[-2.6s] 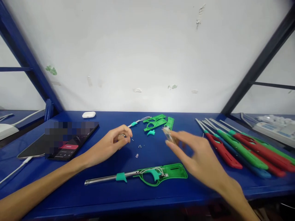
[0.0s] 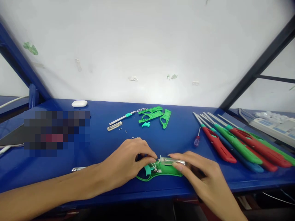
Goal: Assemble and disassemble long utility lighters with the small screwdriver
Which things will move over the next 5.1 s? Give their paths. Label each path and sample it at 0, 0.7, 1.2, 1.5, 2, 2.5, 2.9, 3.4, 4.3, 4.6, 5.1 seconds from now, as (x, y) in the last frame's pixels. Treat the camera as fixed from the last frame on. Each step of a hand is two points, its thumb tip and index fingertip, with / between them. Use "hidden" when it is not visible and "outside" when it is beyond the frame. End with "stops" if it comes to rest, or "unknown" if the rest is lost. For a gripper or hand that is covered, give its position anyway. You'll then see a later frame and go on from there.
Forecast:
clear fuel tank: (171, 161) (171, 161) (169, 160) (168, 161) (167, 160) stops
left hand: (154, 158)/(159, 162) (155, 159)/(160, 162) (155, 157)/(161, 161) (155, 158)/(160, 163) (155, 158)/(157, 165) (154, 157)/(157, 163) (154, 157)/(156, 161) (153, 157)/(156, 162) (153, 155)/(154, 159) stops

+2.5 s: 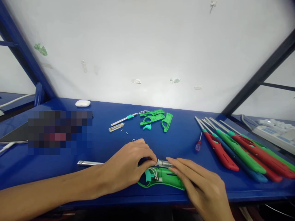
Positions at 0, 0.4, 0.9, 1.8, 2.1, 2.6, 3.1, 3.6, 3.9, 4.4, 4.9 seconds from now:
left hand: (155, 161)/(158, 167) (155, 161)/(156, 165) (154, 160)/(157, 167) (154, 159)/(155, 162) (150, 159)/(154, 163) (150, 159)/(154, 163) (152, 160)/(155, 165) stops
right hand: (177, 170)/(168, 160) (179, 168)/(169, 160) (179, 170)/(170, 164) (180, 168)/(172, 161) (180, 169)/(171, 162) (179, 170)/(171, 161) (181, 170)/(171, 162) (181, 170)/(171, 162) (184, 170)/(172, 162) (183, 169)/(172, 161) (181, 169)/(171, 163)

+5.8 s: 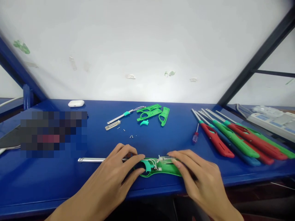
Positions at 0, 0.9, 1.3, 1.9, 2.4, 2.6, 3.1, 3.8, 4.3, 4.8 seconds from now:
left hand: (140, 166)/(147, 158) (139, 166)/(151, 159) (124, 173)/(156, 159) (134, 176)/(158, 164) (137, 177)/(158, 178) (140, 177)/(158, 178) (140, 178)/(157, 176) (145, 178)/(154, 171) (143, 180)/(156, 167) (144, 179)/(153, 174)
right hand: (178, 161)/(168, 155) (176, 162)/(165, 157) (174, 164)/(163, 159) (169, 173)/(163, 160) (168, 171)/(162, 157) (168, 171)/(162, 157) (168, 171)/(164, 163) (169, 169)/(164, 161) (169, 171)/(164, 158) (157, 187)/(151, 175)

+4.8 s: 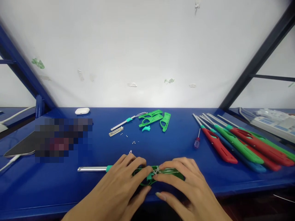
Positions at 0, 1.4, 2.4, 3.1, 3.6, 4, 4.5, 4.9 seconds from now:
green utility lighter with metal tube: (147, 176) (140, 173) (141, 171) stops
left hand: (146, 185)/(155, 180) (122, 171)/(136, 172) (126, 163)/(134, 172) (124, 161)/(135, 165) (127, 162)/(135, 170) (128, 160)/(135, 169) (127, 163)/(134, 168) (128, 162)/(135, 172)
right hand: (159, 193)/(153, 181) (169, 179)/(151, 177) (168, 181)/(151, 175) (168, 181)/(151, 174) (167, 180)/(152, 174) (168, 178)/(153, 175) (168, 180)/(153, 174) (167, 177)/(156, 160)

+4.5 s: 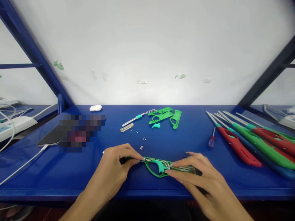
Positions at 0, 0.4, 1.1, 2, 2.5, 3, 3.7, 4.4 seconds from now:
green lighter casing half: (162, 117) (162, 117) (162, 117) (160, 110) (154, 134) (169, 157) (169, 165) (168, 165)
left hand: (138, 157)/(145, 163) (139, 157)/(147, 166) (138, 157)/(147, 162) (134, 155)/(141, 152) (135, 151)/(143, 133) (142, 146)/(146, 144) (141, 158)/(149, 157) (139, 158)/(147, 157)
right hand: (180, 177)/(164, 170) (179, 174)/(167, 157) (185, 148)/(175, 145) (163, 114)/(153, 114) (162, 130)/(147, 130) (179, 168)/(169, 152) (180, 172)/(173, 161) (180, 172)/(173, 159)

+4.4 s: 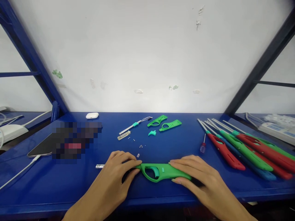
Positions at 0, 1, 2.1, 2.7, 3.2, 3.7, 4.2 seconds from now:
green utility lighter with metal tube: (149, 173) (149, 172) (150, 173) (150, 173) (150, 173) (150, 176) (149, 179)
left hand: (137, 166)/(144, 165) (135, 167)/(144, 165) (137, 170)/(145, 165) (134, 167)/(143, 164) (138, 170)/(145, 165) (128, 176)/(146, 168) (136, 175)/(147, 170)
right hand: (175, 179)/(169, 165) (175, 177)/(166, 164) (175, 179)/(168, 166) (176, 179)/(167, 166) (178, 178)/(169, 165) (172, 180)/(167, 171) (171, 181)/(163, 174)

